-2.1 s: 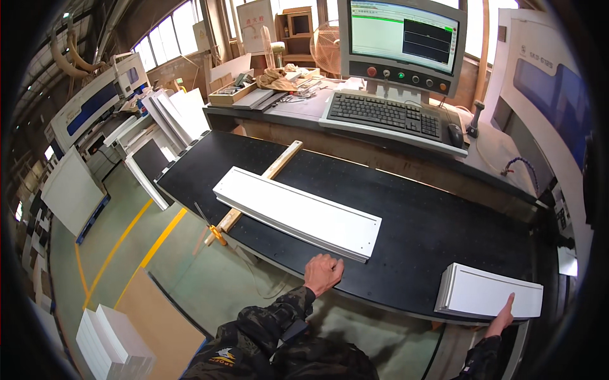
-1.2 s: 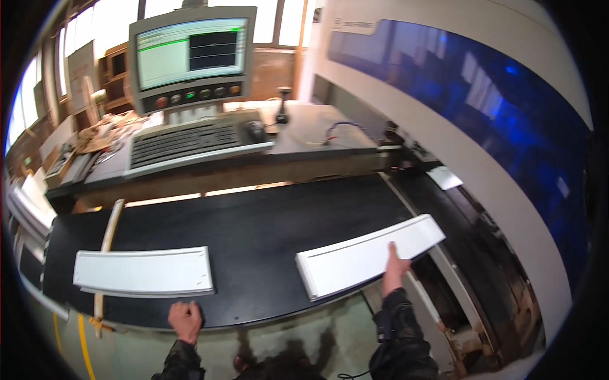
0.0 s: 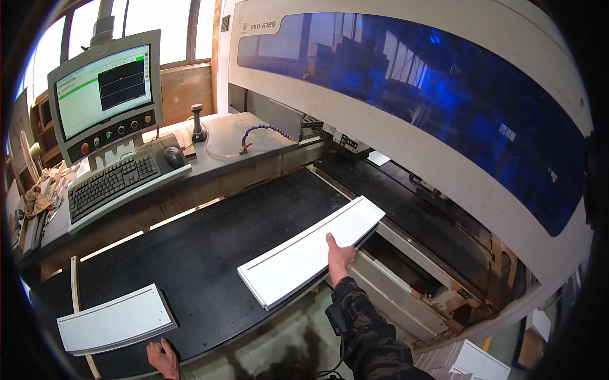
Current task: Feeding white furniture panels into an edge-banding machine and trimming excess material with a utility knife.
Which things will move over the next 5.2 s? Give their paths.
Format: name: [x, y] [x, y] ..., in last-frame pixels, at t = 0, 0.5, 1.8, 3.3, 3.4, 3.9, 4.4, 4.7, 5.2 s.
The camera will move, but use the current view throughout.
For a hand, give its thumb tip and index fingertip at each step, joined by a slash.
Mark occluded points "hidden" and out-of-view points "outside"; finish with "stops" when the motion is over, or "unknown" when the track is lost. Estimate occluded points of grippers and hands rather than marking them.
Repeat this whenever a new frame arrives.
white grooved panel: [317, 251] [318, 250] [313, 250] [307, 229] [308, 226] [306, 221] [313, 216] [302, 231] [302, 244]
white grooved panel with drilled holes: hidden hidden hidden [305, 141] [305, 141] [305, 141] [266, 175] [233, 194] [138, 308]
left hand: [168, 340]/[168, 349] [167, 340]/[168, 350] [168, 341]/[168, 350] [163, 260]/[157, 253] [183, 251]/[174, 243] [231, 216]/[219, 201] [241, 210]/[227, 195] [206, 220]/[190, 201] [99, 351]/[80, 318]
right hand: [327, 236]/[347, 247] [327, 236]/[348, 247] [329, 236]/[349, 247] [335, 242]/[346, 236] [335, 242]/[346, 236] [336, 241]/[348, 237] [333, 241]/[344, 238] [339, 242]/[346, 241] [348, 238]/[352, 238]

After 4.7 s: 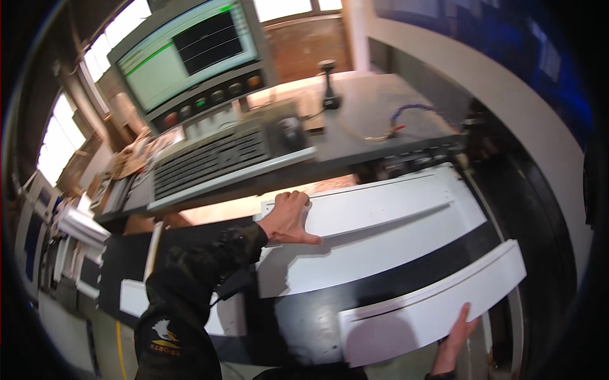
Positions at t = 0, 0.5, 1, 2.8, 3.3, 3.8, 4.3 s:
white grooved panel: [438, 306] [428, 318] [444, 323] [459, 171] [453, 171] [422, 209] [422, 209]
white grooved panel with drilled holes: [366, 209] [214, 292] [216, 277] stops
left hand: [317, 242]/[303, 206] [149, 333]/[140, 299] [199, 321]/[199, 292] [424, 251]/[423, 226] [421, 249]/[419, 226] [423, 283]/[415, 267] outside/[238, 379]
right hand: [468, 306]/[475, 301] [479, 299]/[482, 295] [495, 299]/[493, 297] [441, 190]/[439, 201] [436, 189]/[436, 198] [437, 188]/[440, 197] [275, 251]/[290, 250]

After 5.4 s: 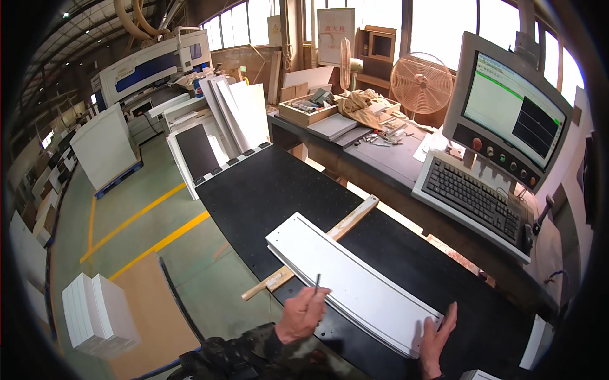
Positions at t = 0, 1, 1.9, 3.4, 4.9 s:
yellow air blow gun: [313, 294] [290, 264] [422, 376] outside [259, 293]
left hand: [320, 293]/[328, 293] [321, 307]/[327, 281] [324, 302]/[328, 283] [311, 306]/[319, 291] outside
right hand: [427, 324]/[446, 306] [282, 278]/[299, 263] outside/[426, 377] outside outside

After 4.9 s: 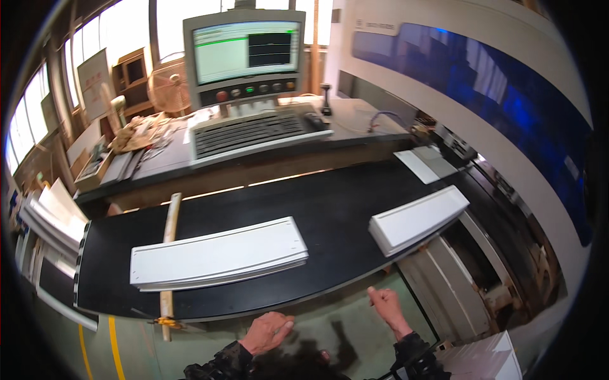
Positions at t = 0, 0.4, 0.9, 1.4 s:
left hand: [291, 325]/[292, 319] [348, 284]/[342, 267] stops
right hand: [371, 291]/[371, 304] [442, 248]/[438, 250] [439, 206]/[441, 223] [432, 206]/[444, 222]

